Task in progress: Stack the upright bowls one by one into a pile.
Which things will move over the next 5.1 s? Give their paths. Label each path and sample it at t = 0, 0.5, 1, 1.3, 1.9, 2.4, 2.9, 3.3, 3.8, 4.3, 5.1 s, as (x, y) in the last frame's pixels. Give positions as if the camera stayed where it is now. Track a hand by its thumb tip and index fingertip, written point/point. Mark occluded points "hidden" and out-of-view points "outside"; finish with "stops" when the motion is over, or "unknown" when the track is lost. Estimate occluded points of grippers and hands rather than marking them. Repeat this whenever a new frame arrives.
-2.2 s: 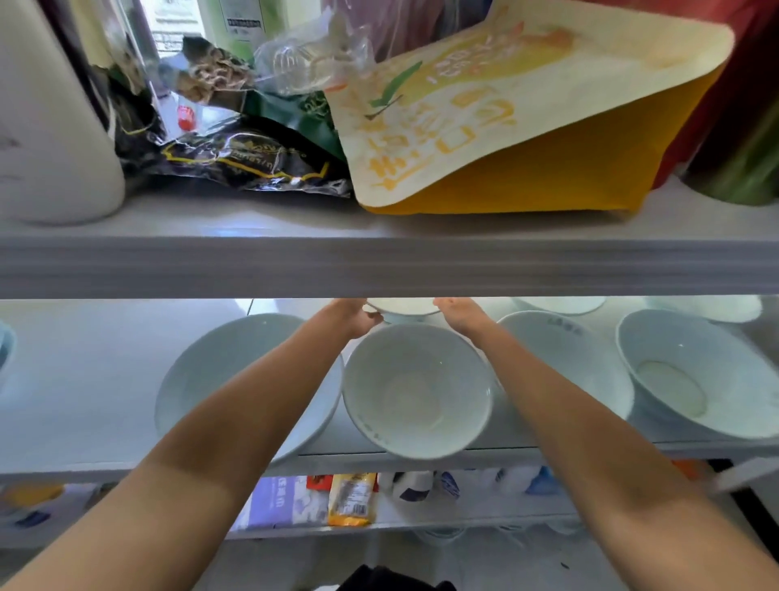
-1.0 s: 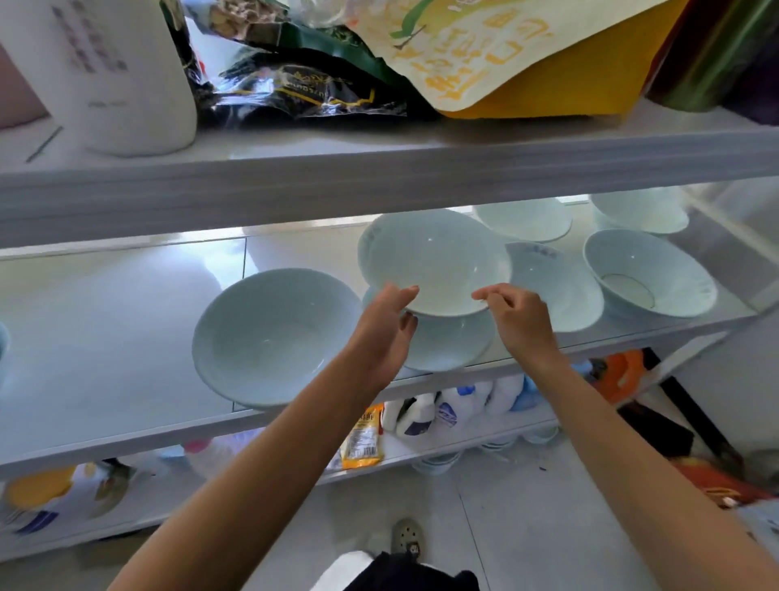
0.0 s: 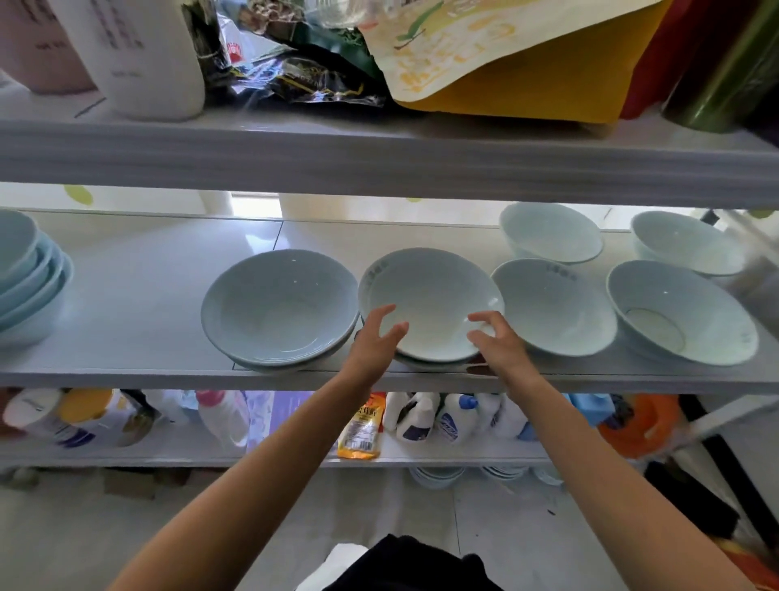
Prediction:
pale blue bowl: (431, 302) (431, 301) (447, 275) (395, 250) (291, 279) (278, 287) stops
pale blue bowl: (432, 359) (433, 334) (438, 339) (396, 308) (301, 340) (296, 329) stops
pale blue bowl: (556, 307) (556, 307) (556, 307) (556, 307) (556, 307) (556, 307) (556, 307) (556, 307) (552, 305) (581, 235) (562, 241)
pale blue bowl: (551, 233) (551, 233) (551, 233) (551, 233) (551, 233) (551, 233) (551, 233) (551, 233) (551, 233) (551, 233) (551, 268)
left hand: (408, 321)/(400, 305) (392, 339)/(386, 305) (396, 308)/(388, 273) (335, 271)/(329, 239) (238, 317)/(230, 281) (210, 283)/(182, 272) (401, 265)/(386, 216) (509, 293)/(481, 275) (496, 316)/(501, 310) (534, 240)/(529, 234) (523, 239)/(529, 240)
right hand: (470, 331)/(464, 317) (475, 338)/(467, 311) (492, 312)/(484, 289) (442, 271)/(434, 246) (330, 293)/(330, 247) (328, 281)/(346, 243) (470, 276)/(488, 256) (578, 312)/(590, 296) (582, 316)/(597, 285) (618, 227)/(638, 212) (594, 246)/(607, 233)

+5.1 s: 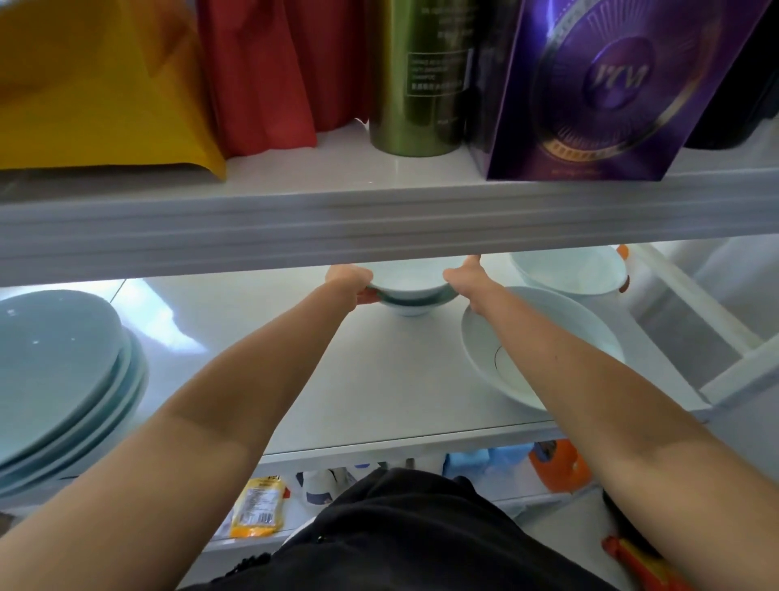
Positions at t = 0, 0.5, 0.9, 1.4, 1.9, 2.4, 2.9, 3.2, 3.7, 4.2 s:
pale blue bowl: (410, 275) (390, 286) (365, 323) (361, 336) stops
pale blue bowl: (411, 305) (390, 324) (367, 378) (374, 398) stops
pale blue bowl: (570, 269) (570, 269) (570, 269) (570, 269) (570, 269) (570, 269) (562, 280) (552, 271) (555, 276) (535, 312)
left hand: (370, 277)/(369, 279) (341, 307)/(344, 294) (317, 360)/(314, 343) (333, 334)/(298, 296) (508, 319)/(502, 285) (544, 282)/(537, 288) (552, 267)/(542, 270) (552, 258)/(538, 261) (562, 297)/(548, 293) (550, 346)/(534, 339)
right hand: (450, 277)/(471, 258) (434, 297)/(454, 267) (412, 345)/(430, 301) (439, 358)/(452, 328) (594, 349)/(585, 332) (606, 287)/(596, 282) (602, 266)/(596, 287) (617, 252)/(608, 267) (642, 271)/(630, 251) (622, 320)/(618, 287)

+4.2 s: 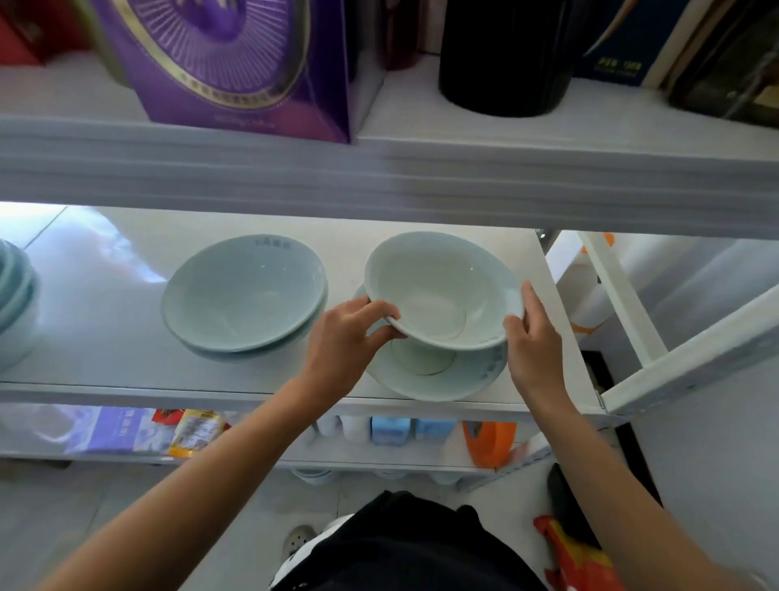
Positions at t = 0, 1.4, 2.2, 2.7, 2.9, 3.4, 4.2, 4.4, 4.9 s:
pale blue bowl: (243, 292) (243, 292) (243, 292) (243, 292) (243, 292) (243, 292) (177, 356) (139, 363) (130, 360)
pale blue bowl: (250, 352) (250, 352) (250, 352) (250, 352) (250, 352) (250, 352) (196, 365) (158, 371) (148, 368)
pale blue bowl: (443, 290) (432, 323) (354, 252) (265, 250) (247, 267) (243, 269) (153, 277) (106, 283) (89, 281)
pale blue bowl with a ring mark: (435, 372) (419, 392) (350, 321) (273, 321) (255, 337) (247, 334) (167, 345) (129, 351) (120, 348)
left hand: (407, 326)/(399, 317) (386, 349)/(376, 331) (294, 274)/(295, 265) (197, 274)/(199, 266) (170, 282)/(156, 282) (156, 278)/(149, 280) (73, 305)/(85, 294) (18, 309)/(39, 304) outside/(12, 305)
right hand: (511, 311)/(522, 275) (485, 332)/(491, 314) (418, 244)/(416, 238) (332, 247)/(331, 241) (311, 277)/(310, 269) (303, 273)/(310, 261) (209, 277)/(232, 255) (168, 282)/(196, 258) (168, 282)/(197, 262)

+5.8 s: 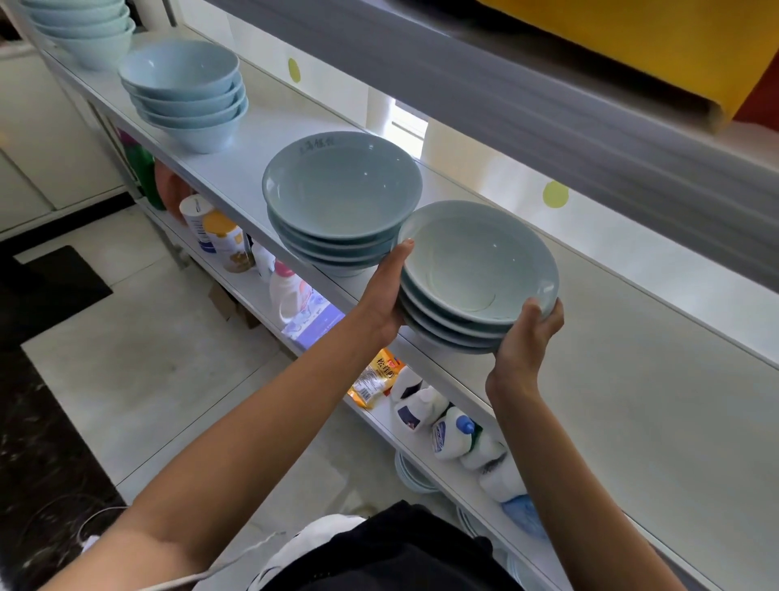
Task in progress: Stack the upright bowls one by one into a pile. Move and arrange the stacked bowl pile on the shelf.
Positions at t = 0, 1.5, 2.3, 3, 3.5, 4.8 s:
pale blue bowl: (342, 186) (342, 186) (337, 184) (339, 183) (326, 177) (326, 177)
pale blue bowl: (338, 245) (338, 245) (316, 240) (319, 241) (319, 228) (319, 228)
pair of nested pale blue bowls: (336, 262) (336, 262) (317, 257) (316, 256) (314, 242) (314, 242)
pale blue bowl: (456, 338) (432, 320) stops
pale blue bowl: (454, 347) (424, 329) stops
pale blue bowl: (477, 263) (497, 267) stops
pale blue bowl with a ring mark: (464, 328) (443, 312) stops
left hand: (414, 243)/(421, 249) (254, 162)/(282, 191) (302, 150)/(313, 180) (302, 150)/(308, 180) (269, 145)/(282, 164) (133, 84)/(130, 60)
right hand: (530, 303)/(551, 293) (492, 344)/(489, 340) (329, 226)/(368, 238) (335, 226)/(373, 239) (316, 254)/(331, 268) (222, 146)/(252, 109)

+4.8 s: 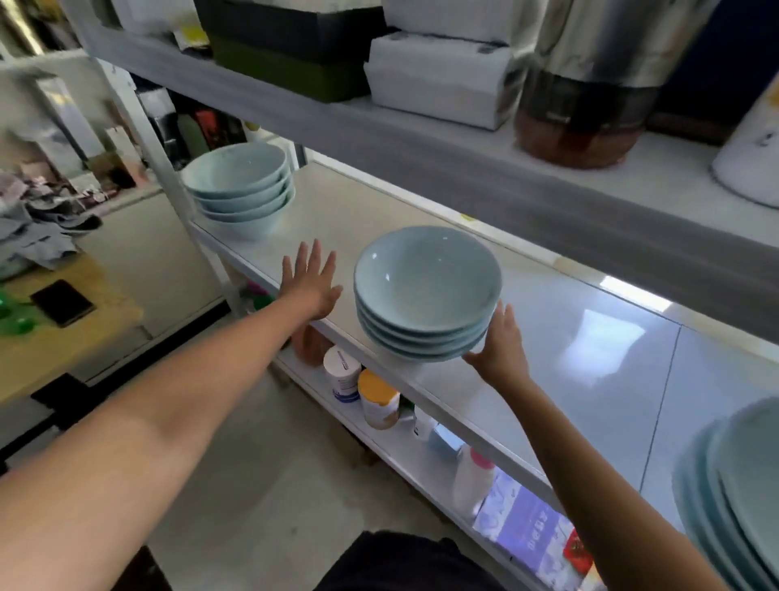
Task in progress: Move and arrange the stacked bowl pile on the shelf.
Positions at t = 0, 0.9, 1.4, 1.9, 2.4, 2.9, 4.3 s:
stack of pale blue bowls: (427, 292) (462, 307) (568, 356) (598, 384) (610, 397) (619, 407) (667, 406)
left hand: (337, 282)/(328, 250) (428, 281)/(443, 284) (517, 327)/(521, 323) (535, 353)/(537, 337) (539, 362)/(538, 342) (540, 367)/(535, 344) (287, 261)/(288, 223)
right hand: (456, 351)/(488, 297) (517, 342)/(497, 331) (617, 392)/(595, 388) (635, 412)/(616, 411) (641, 423)/(624, 422) (647, 428)/(632, 428) (358, 273)/(394, 248)

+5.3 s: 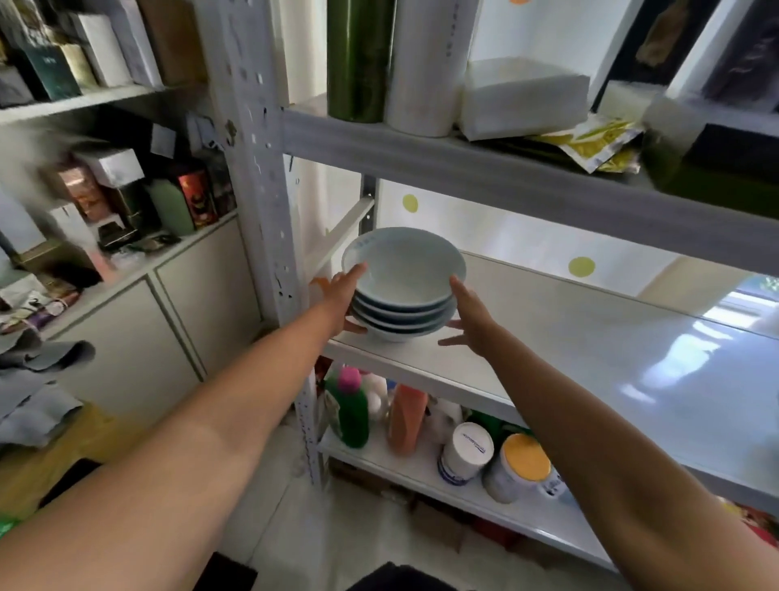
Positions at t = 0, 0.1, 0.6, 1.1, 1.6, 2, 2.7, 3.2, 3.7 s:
stack of pale blue bowls: (403, 280) (403, 280) (424, 286) (531, 315) (637, 352) (710, 379) (739, 396) stops
left hand: (367, 260)/(360, 280) (370, 268)/(362, 279) (394, 279)/(386, 286) (503, 303)/(479, 304) (614, 339)/(570, 335) (678, 365)/(630, 361) (706, 382)/(655, 373) (710, 383)/(658, 374) (691, 382)/(632, 367)
right hand: (449, 276)/(449, 290) (445, 279)/(441, 294) (469, 286)/(458, 299) (582, 317)/(564, 329) (698, 351)/(671, 363) outside/(748, 394) outside outside outside

